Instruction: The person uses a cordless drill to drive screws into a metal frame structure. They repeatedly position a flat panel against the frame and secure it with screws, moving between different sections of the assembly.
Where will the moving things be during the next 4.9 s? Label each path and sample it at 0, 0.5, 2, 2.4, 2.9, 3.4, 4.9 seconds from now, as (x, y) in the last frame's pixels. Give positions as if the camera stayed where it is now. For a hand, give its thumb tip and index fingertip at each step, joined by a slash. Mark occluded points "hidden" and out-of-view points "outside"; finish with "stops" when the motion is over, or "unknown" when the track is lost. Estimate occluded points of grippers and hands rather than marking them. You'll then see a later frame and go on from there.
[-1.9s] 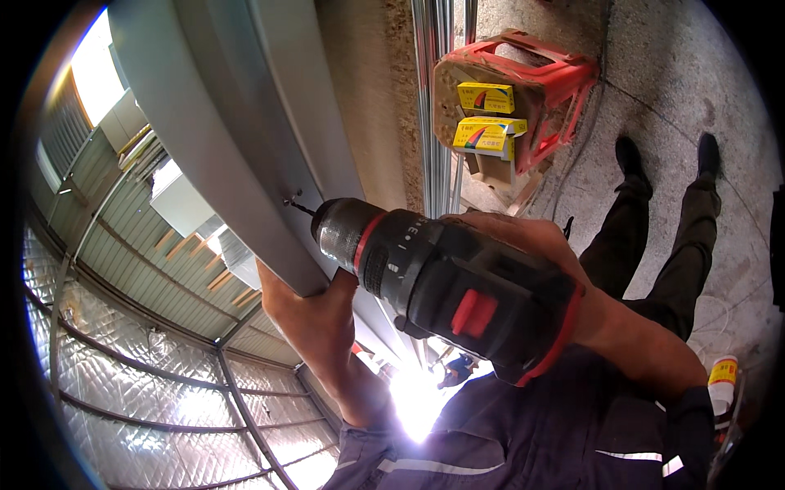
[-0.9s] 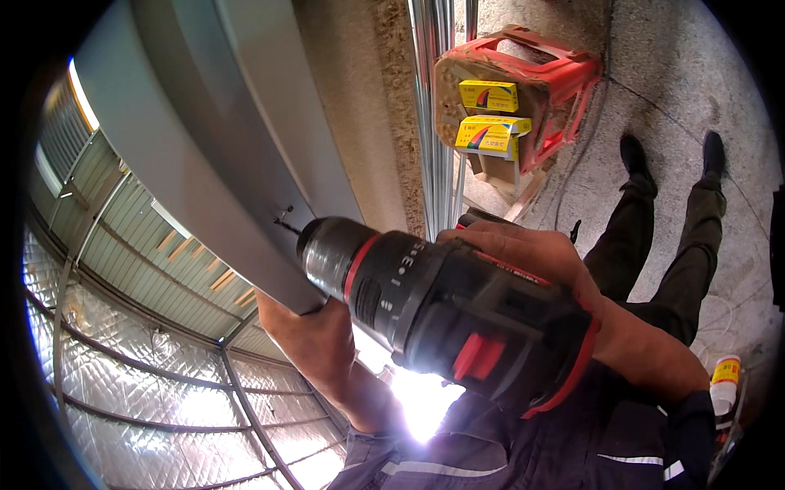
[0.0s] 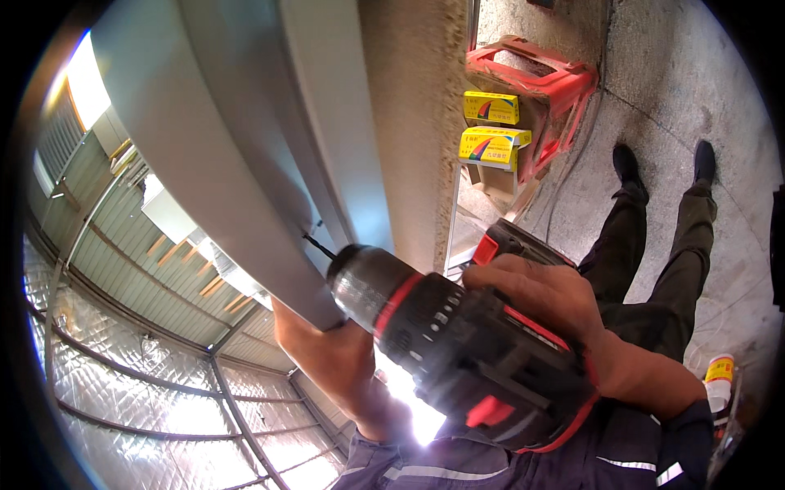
right hand: (480, 362)/(459, 274) (488, 351)/(462, 275) (492, 329)/(469, 271) (495, 324)/(466, 263) (499, 323)/(464, 264) (501, 323)/(481, 266) (509, 325)/(479, 272)

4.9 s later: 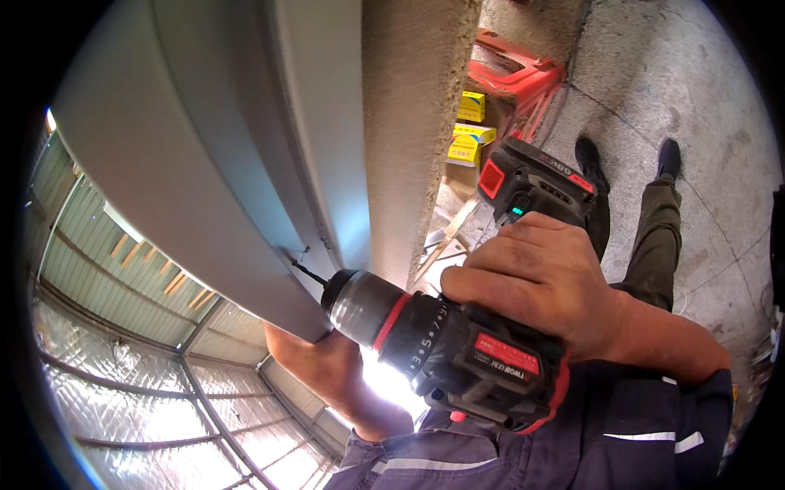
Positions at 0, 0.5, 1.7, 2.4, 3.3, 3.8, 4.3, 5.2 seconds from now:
black and red cordless drill: (456, 352) (454, 340) (455, 348) (456, 350) (447, 341) (511, 362) hidden (177, 232)
left hand: (347, 280)/(287, 269) (348, 270)/(286, 257) (356, 280)/(288, 264) (377, 287)/(304, 270) (368, 282)/(291, 262) (365, 281)/(275, 251) (380, 265)/(278, 230) (394, 256)/(327, 230)
right hand: (481, 327)/(455, 284) (478, 315)/(454, 270) (479, 329)/(454, 282) (479, 321)/(453, 279) (473, 314)/(443, 270) (528, 335)/(500, 294) outside (200, 232)/(180, 217)

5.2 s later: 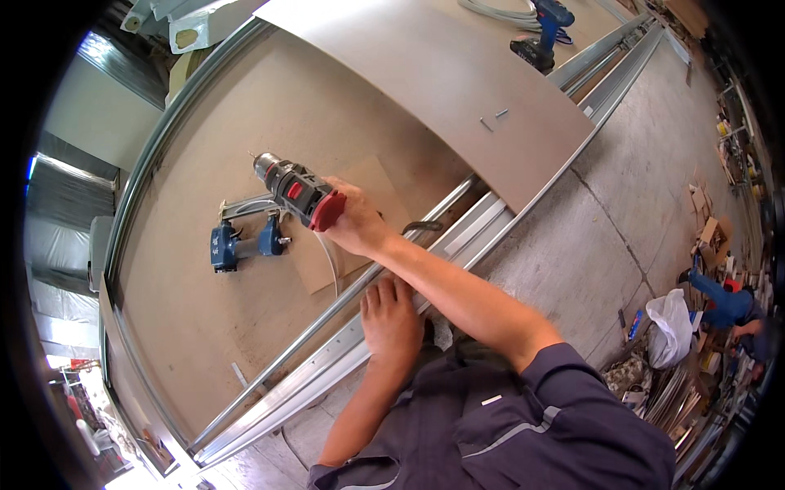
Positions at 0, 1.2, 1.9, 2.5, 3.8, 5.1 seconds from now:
black and red cordless drill: (300, 196) (324, 200) stops
blue cordless drill: (545, 29) (550, 28) (652, 158) (600, 298) (532, 413) (519, 329)
metal screw: (486, 125) (486, 125) (480, 131) (466, 226) (461, 372) (439, 278)
left hand: (416, 305)/(399, 277) (454, 267)/(448, 234) (475, 134)/(477, 125) (459, 215)/(464, 202) (454, 362)/(457, 357) (428, 289)/(437, 274)
right hand: (309, 216)/(308, 192) (541, 21)/(546, 19) (651, 187)/(623, 171) (549, 327)/(553, 302) (493, 430)/(510, 402) (485, 359)/(486, 338)

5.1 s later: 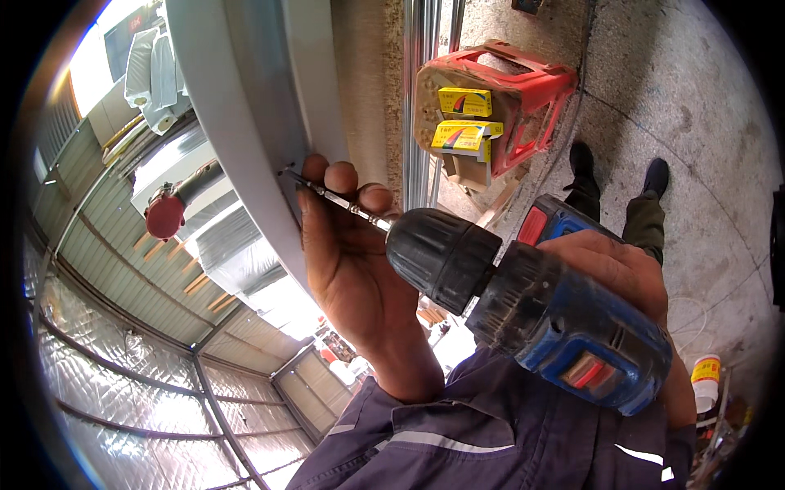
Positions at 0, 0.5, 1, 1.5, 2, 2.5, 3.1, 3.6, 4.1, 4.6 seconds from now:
blue cordless drill: (546, 312) (552, 309) (539, 325) (526, 336) (531, 334) (521, 332) (510, 340) (493, 359) (498, 351) (493, 345)
metal screw: (298, 179) (287, 177) (290, 179) (286, 180) (284, 173) (285, 179) (283, 185) (292, 187) (286, 185) (283, 185)
left hand: (294, 210)/(310, 163) (284, 213)/(301, 163) (290, 217)/(306, 171) (284, 211)/(299, 169) (304, 291)/(219, 257) (343, 243)/(286, 208) (351, 239)/(292, 210) (354, 238)/(289, 205) (354, 243)/(296, 216) (354, 243)/(291, 217)
right hand: (547, 317)/(544, 261) (548, 306)/(546, 257) (545, 328)/(541, 266) (541, 328)/(531, 265) (543, 333)/(534, 271) (522, 349)/(526, 275) (508, 342)/(516, 288) (509, 360)/(522, 304) (504, 341)/(516, 294) (496, 331)/(504, 289)

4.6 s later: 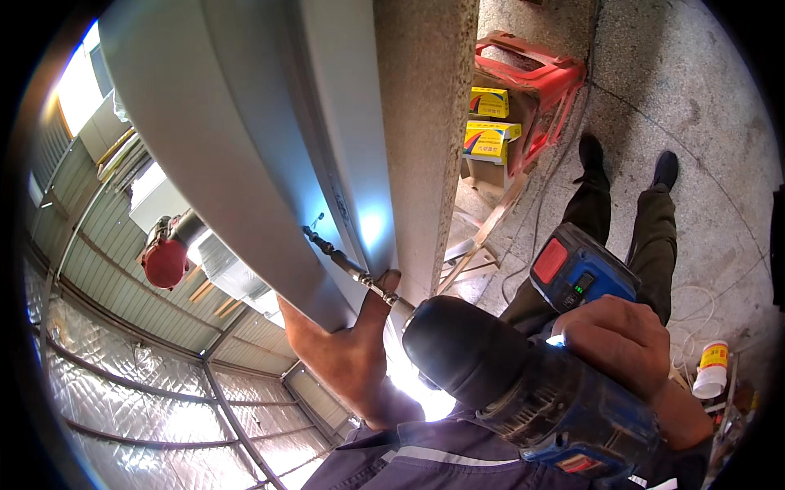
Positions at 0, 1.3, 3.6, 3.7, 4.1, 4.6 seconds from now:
black and red cordless drill: (169, 255) (169, 255) (178, 242) (170, 258) hidden (714, 370)
blue cordless drill: (552, 392) (731, 269) hidden hidden hidden hidden
left hand: (389, 280)/(314, 254) (390, 251)/(289, 221) (384, 244)/(307, 209) (384, 246)/(309, 210) (389, 263)/(277, 220) (389, 238)/(290, 204)
right hand: (552, 376)/(564, 340) (697, 373)/(731, 334) (172, 197)/(178, 176) (153, 210)/(161, 190) unknown

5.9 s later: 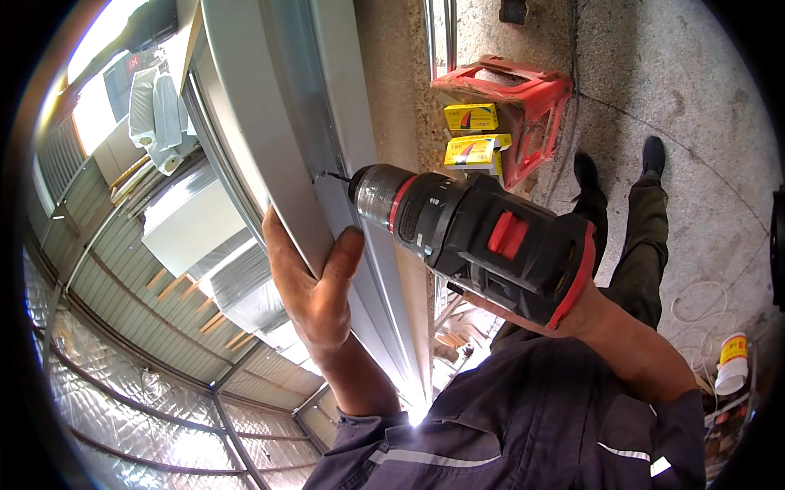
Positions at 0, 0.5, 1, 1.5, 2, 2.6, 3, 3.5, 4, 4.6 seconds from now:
black and red cordless drill: (485, 239) (481, 230) (466, 264) (468, 272) (468, 281) (462, 279) (463, 284) (464, 286) (467, 277) (473, 264)
left hand: (354, 237)/(300, 184) (351, 240)/(292, 186) (352, 239)/(302, 190) (354, 236)/(305, 197) (353, 247)/(300, 202) (352, 244)/(295, 204) (349, 245)/(293, 207) (350, 248)/(291, 207) (353, 243)/(295, 204) (362, 240)/(297, 197)
right hand: (474, 290)/(461, 249) (468, 292)/(462, 244) (454, 329)/(442, 222) (468, 319)/(454, 213) (471, 313)/(454, 212) (471, 290)/(451, 212) (474, 283)/(452, 211) (476, 276)/(459, 218) (482, 267)/(458, 202) (484, 275)/(457, 195)

